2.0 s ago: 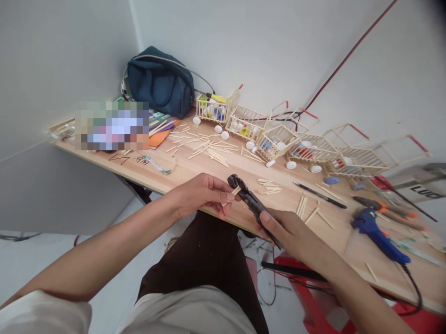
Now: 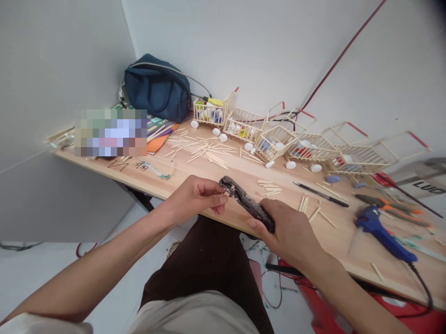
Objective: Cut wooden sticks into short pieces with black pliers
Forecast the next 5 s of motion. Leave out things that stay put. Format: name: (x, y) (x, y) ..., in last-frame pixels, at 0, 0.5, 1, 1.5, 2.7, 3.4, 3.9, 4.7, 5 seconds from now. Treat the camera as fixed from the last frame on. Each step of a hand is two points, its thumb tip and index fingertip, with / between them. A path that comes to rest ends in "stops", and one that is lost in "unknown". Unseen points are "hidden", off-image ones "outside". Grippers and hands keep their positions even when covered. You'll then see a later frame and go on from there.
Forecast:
black pliers: (247, 202) (247, 203) (249, 202) (251, 203) (241, 202) (221, 191) (218, 188) (212, 182) (219, 177)
short wooden stick: (226, 194) (229, 194) (230, 193) (232, 194) (220, 195) (202, 187) (200, 185) (195, 180) (197, 178)
left hand: (232, 201)/(225, 210) (233, 201)/(230, 206) (234, 201)/(233, 206) (235, 201)/(233, 208) (226, 202)/(218, 212) (207, 194)/(200, 202) (204, 191)/(206, 193) (200, 186)/(200, 187) (198, 184)/(202, 183)
right hand: (247, 218)/(261, 220) (249, 218)/(258, 231) (251, 216)/(260, 231) (253, 219)/(269, 232) (243, 218)/(260, 222) (224, 203)/(238, 206) (226, 202)/(236, 204) (218, 194)/(229, 197) (219, 189)/(233, 199)

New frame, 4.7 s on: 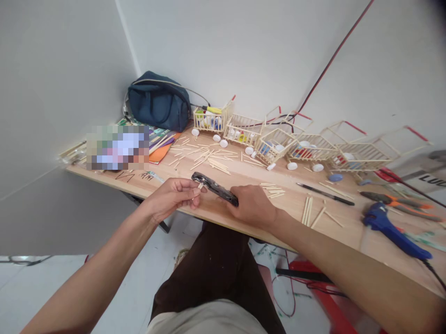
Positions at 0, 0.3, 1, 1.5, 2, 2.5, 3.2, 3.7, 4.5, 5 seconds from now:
black pliers: (215, 188) (223, 182) (232, 190) (239, 193) (295, 183) (318, 191) (287, 196) (280, 197) (278, 198) (273, 198)
short wooden stick: (199, 187) (201, 185) (210, 186) (218, 191) (261, 173) (270, 174) (267, 184) (259, 185) (256, 186) (251, 189)
left hand: (204, 193)/(204, 194) (203, 191)/(206, 190) (210, 189)/(219, 192) (218, 189)/(223, 198) (257, 176)/(257, 180) (271, 177)/(269, 179) (275, 192)/(269, 189) (269, 192)/(264, 191) (266, 193)/(262, 197) (261, 193)/(249, 202)
right hand: (222, 200)/(233, 202) (223, 195)/(237, 203) (237, 207)/(245, 209) (241, 208)/(253, 214) (299, 190)/(285, 206) (331, 200)/(299, 210) (287, 212)/(297, 200) (280, 213)/(293, 201) (275, 216)/(290, 208) (270, 216)/(290, 214)

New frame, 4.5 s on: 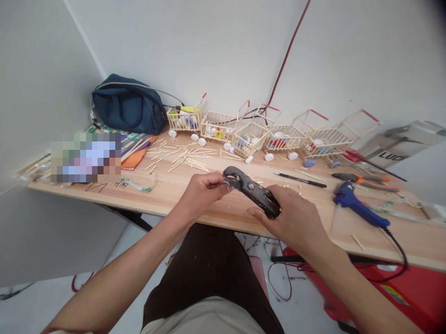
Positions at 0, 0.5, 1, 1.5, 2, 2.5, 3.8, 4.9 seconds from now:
black pliers: (252, 190) (248, 191) (238, 187) (229, 186) (227, 186) (227, 185) (218, 186) (222, 190)
short wooden stick: (226, 181) (222, 185) (215, 182) (212, 180) (213, 181) (214, 178) (201, 180) (198, 186)
left hand: (235, 186)/(233, 191) (230, 187)/(221, 198) (220, 185)/(216, 184) (213, 182)/(213, 183) (209, 184)/(214, 187) (209, 182)/(214, 188) (205, 184)/(204, 185) (204, 189)/(201, 192)
right hand: (250, 207)/(264, 198) (245, 208)/(265, 204) (244, 194)/(237, 209) (233, 197)/(234, 212) (230, 199)/(233, 212) (229, 200)/(240, 215) (219, 202)/(233, 212) (219, 207)/(231, 200)

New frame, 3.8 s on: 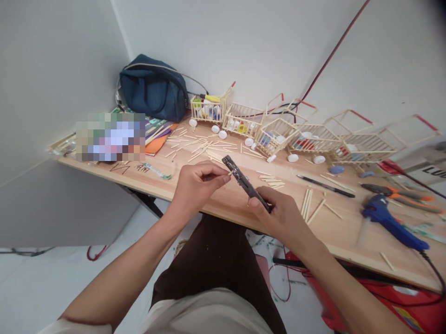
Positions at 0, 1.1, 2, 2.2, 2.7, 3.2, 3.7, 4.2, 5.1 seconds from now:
short wooden stick: (229, 173) (224, 178) (231, 182) (229, 180) (222, 179) (220, 181) (220, 182) (225, 178) (226, 176)
left hand: (233, 178)/(232, 179) (231, 183)/(226, 186) (234, 184)/(234, 187) (231, 182)/(233, 183) (228, 180)/(225, 189) (230, 183)/(226, 189) (231, 184)/(226, 191) (228, 181)/(228, 180) (229, 180)/(225, 181)
right hand: (246, 198)/(256, 210) (242, 203)/(254, 197) (246, 197)/(259, 213) (257, 186)/(250, 207) (242, 201)/(255, 190) (242, 204)/(258, 192) (243, 202)/(258, 192) (257, 183)/(243, 202) (245, 195)/(245, 212)

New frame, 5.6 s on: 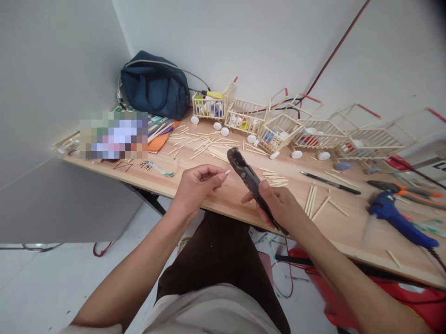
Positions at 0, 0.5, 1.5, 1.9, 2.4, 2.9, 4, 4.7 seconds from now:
black pliers: (249, 178) (258, 178) (261, 178) (264, 166) (269, 163) (265, 165) (262, 154) (262, 157)
short wooden stick: (226, 173) (230, 173) (223, 171) (187, 155) (160, 121) hidden (243, 184) (251, 190)
left hand: (230, 175)/(226, 175) (234, 173)/(231, 177) (226, 170)/(223, 175) (192, 155)/(190, 155) (167, 128)/(166, 123) (173, 136)/(173, 138) (255, 171)/(261, 171) (271, 195)/(272, 173)
right hand: (258, 181)/(244, 202) (277, 172)/(245, 199) (280, 171)/(251, 206) (284, 162)/(251, 187) (287, 161)/(253, 180) (282, 163)/(250, 184) (252, 172)/(253, 177) (255, 179)/(255, 183)

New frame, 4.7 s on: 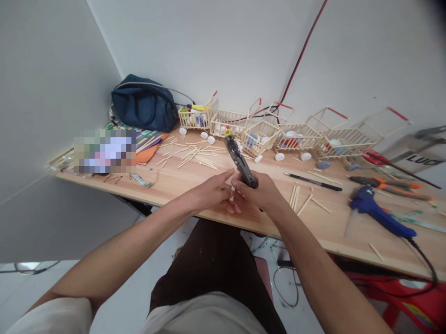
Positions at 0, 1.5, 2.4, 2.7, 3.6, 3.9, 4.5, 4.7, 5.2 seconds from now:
black pliers: (240, 162) (250, 161) (269, 164) (279, 169) (305, 180) (283, 184) (275, 183) (273, 184) (270, 184)
short wooden stick: (231, 194) (233, 184) (246, 185) (245, 178) (262, 170) (272, 173) (265, 174) (264, 175) (261, 176)
wooden stick: (233, 191) (235, 187) (248, 185) hidden hidden hidden hidden hidden hidden
left hand: (246, 197)/(250, 177) (243, 193)/(234, 194) (253, 190)/(248, 194) (246, 182)/(247, 181) (267, 174)/(264, 172) (277, 177)/(272, 181) (268, 176)/(265, 186) (265, 176)/(264, 186) (265, 176)/(261, 186)
right hand: (235, 183)/(236, 187) (236, 180)/(234, 179) (251, 180)/(252, 186) (267, 179)/(260, 187) (311, 185)/(281, 193) (294, 190)/(268, 199) (283, 197)/(265, 205) (280, 198)/(263, 204) (272, 201)/(264, 207)

